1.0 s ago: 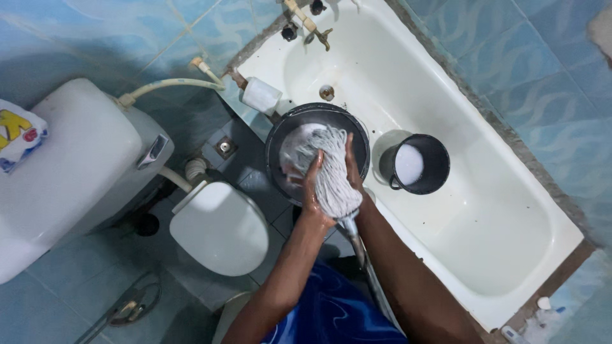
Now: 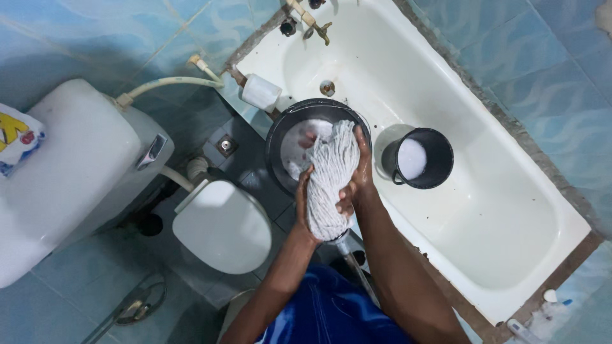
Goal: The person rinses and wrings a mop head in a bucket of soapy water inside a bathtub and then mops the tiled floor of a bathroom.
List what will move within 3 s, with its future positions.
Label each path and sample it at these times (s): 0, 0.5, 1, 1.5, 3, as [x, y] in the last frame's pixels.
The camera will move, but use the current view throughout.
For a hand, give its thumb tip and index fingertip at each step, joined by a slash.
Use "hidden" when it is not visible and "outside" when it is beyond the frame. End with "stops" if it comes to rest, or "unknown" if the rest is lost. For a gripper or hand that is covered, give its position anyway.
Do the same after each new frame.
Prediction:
white string mop with metal handle: [330, 186] [332, 188] [337, 189] [339, 167] outside
left hand: [308, 167]/[352, 172] [323, 165]/[345, 171] [327, 157]/[327, 170] [314, 138]/[338, 136] outside
right hand: [355, 128]/[329, 129] [324, 133]/[325, 126] [329, 134]/[326, 116] [358, 165]/[350, 168] outside

